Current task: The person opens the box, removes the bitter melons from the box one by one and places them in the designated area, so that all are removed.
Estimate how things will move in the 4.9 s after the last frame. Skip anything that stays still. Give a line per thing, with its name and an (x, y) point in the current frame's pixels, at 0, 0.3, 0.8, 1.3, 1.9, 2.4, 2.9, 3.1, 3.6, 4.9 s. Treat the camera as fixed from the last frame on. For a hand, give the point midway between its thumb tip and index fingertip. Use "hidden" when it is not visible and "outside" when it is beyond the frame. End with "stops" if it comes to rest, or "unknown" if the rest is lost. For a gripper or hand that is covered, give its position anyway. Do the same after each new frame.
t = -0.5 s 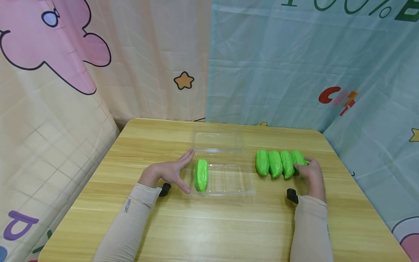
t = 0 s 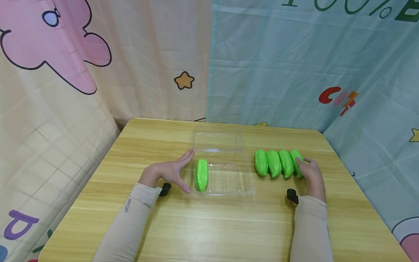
right hand: (303, 158) (305, 158) (310, 146) (302, 138) (270, 136) (242, 143) (221, 153) (214, 158) (200, 170) (204, 169)

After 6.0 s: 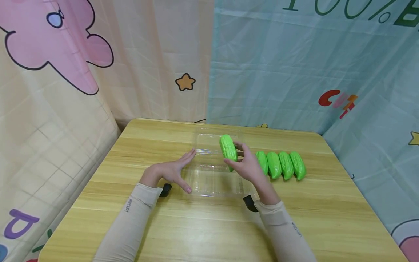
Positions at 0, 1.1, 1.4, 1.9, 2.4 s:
green bitter melon: (228, 151) (281, 143) (294, 145) (311, 155) (311, 163)
right hand: (228, 151) (282, 141) (294, 143) (314, 154) (314, 163)

